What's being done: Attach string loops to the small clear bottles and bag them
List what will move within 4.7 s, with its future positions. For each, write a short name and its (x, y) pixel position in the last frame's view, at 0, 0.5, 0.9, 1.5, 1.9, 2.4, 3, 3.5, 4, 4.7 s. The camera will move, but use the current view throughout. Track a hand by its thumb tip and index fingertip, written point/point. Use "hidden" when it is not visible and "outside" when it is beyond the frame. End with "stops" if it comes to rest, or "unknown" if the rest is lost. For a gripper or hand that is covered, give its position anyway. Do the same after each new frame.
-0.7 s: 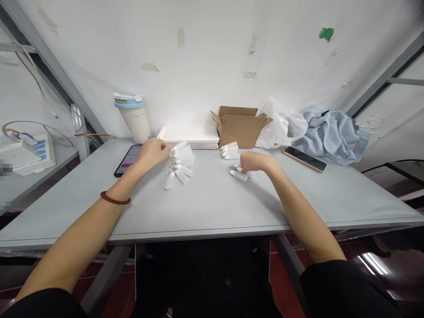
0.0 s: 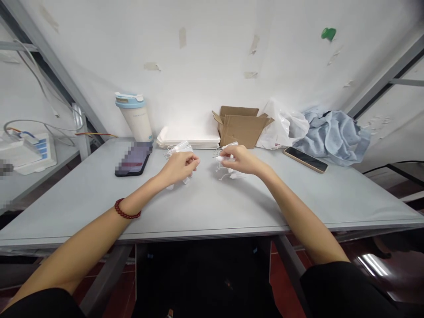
small clear bottle with white cap: (224, 160) (219, 162) (219, 162) (215, 165) (215, 165) (216, 165) (213, 168) (211, 161) (213, 165) (213, 171)
left hand: (200, 162)/(199, 166) (201, 167)/(206, 163) (204, 163)/(203, 166) (204, 167)/(203, 173) (205, 166)/(205, 171) (204, 167)/(204, 173) (203, 170)/(204, 177) (200, 160)/(200, 166) (206, 165)/(204, 170) (208, 171)/(205, 179)
right hand: (224, 162)/(222, 162) (219, 166)/(217, 166) (219, 165)/(218, 164) (216, 167)/(213, 167) (217, 167)/(214, 167) (216, 167)/(213, 168) (212, 170)/(209, 170) (210, 163)/(207, 161) (211, 167)/(209, 164) (213, 172)/(208, 171)

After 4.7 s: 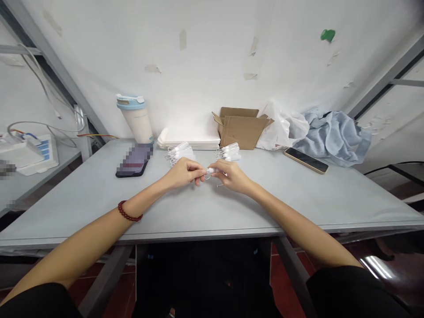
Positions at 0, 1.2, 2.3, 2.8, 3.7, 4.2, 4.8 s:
small clear bottle with white cap: (213, 171) (186, 171) hidden hidden hidden hidden hidden
small clear bottle with white cap: hidden (229, 172) (219, 161) (216, 165) (216, 167) (215, 169) (212, 170)
left hand: (208, 172)/(205, 180) (175, 172)/(170, 175) (202, 167)/(198, 173) (204, 170)/(204, 174) (204, 170)/(204, 176) (204, 173)/(204, 179) (203, 173)/(203, 180)
right hand: (212, 173)/(208, 172) (237, 172)/(225, 174) (222, 165)/(220, 161) (219, 169)/(217, 165) (218, 171)/(217, 168) (219, 172)/(217, 170) (218, 173)/(215, 171)

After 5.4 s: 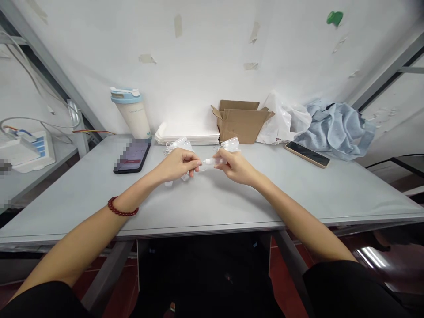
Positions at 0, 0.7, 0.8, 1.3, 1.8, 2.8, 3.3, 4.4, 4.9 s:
small clear bottle with white cap: (213, 162) (213, 166) (213, 166) (211, 164) (184, 147) (185, 149) hidden hidden hidden
small clear bottle with white cap: hidden hidden hidden hidden hidden (224, 159) (218, 160) (216, 164) (216, 164)
left hand: (204, 164)/(200, 171) (203, 169)/(202, 176) (203, 170)/(201, 176) (202, 167)/(198, 174) (177, 146)/(172, 154) (179, 145)/(174, 155) (200, 165)/(202, 165) (208, 165)/(203, 172) (207, 165)/(203, 172)

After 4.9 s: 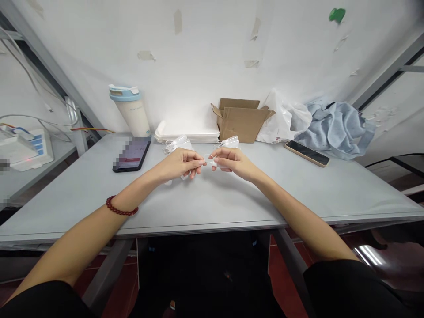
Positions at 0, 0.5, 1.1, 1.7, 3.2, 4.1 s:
small clear bottle with white cap: (216, 163) (215, 164) (215, 168) (211, 164) (183, 158) hidden
left hand: (207, 163)/(202, 171) (207, 164)/(202, 173) (206, 169)/(205, 176) (204, 166)/(201, 172) (172, 158)/(164, 164) (185, 147)/(180, 156)
right hand: (214, 159)/(209, 161) (213, 160)/(209, 160) (211, 165)/(211, 160) (208, 164)/(208, 163) (229, 154)/(226, 150) (236, 155)/(232, 151)

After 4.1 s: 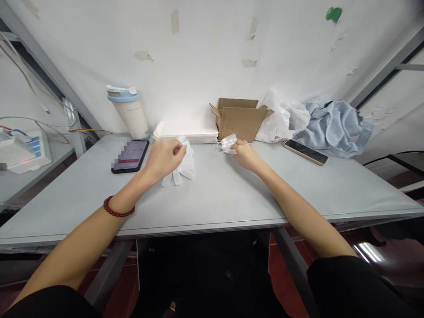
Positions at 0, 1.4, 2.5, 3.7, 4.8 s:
small clear bottle with white cap: (231, 151) (220, 158) (218, 161) (214, 166) (210, 158)
left hand: (184, 147)/(178, 157) (203, 166)/(203, 169) (207, 163)/(204, 170) (203, 167)/(203, 171) (200, 161)/(199, 167)
right hand: (235, 155)/(231, 151) (218, 152)/(219, 162) (216, 155)/(219, 166) (209, 159)/(212, 165) (211, 155)/(212, 160)

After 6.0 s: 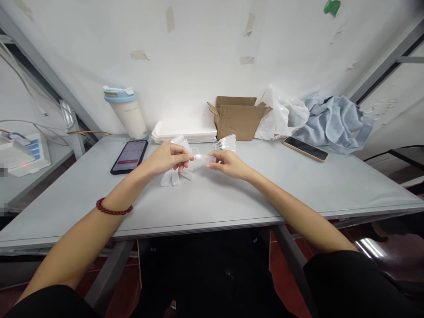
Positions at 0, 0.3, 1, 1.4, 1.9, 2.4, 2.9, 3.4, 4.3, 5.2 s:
small clear bottle with white cap: (205, 158) (184, 155) (177, 172) (178, 174) hidden hidden hidden hidden hidden hidden
small clear bottle with white cap: hidden (227, 151) (226, 152) (227, 154) (215, 156) (212, 159) (211, 161) stops
left hand: (194, 158)/(190, 165) (173, 154)/(168, 160) (168, 166)/(161, 171) (174, 149)/(163, 161) (190, 156)/(189, 160) (196, 164)/(192, 172) (198, 166)/(192, 174) (199, 166)/(194, 174) (199, 169)/(196, 177) (201, 169)/(201, 171)
right hand: (207, 165)/(207, 164) (223, 152)/(221, 150) (230, 155)/(224, 152) (229, 157)/(225, 153) (214, 155)/(213, 160) (211, 154)/(214, 165) (210, 155)/(214, 169) stops

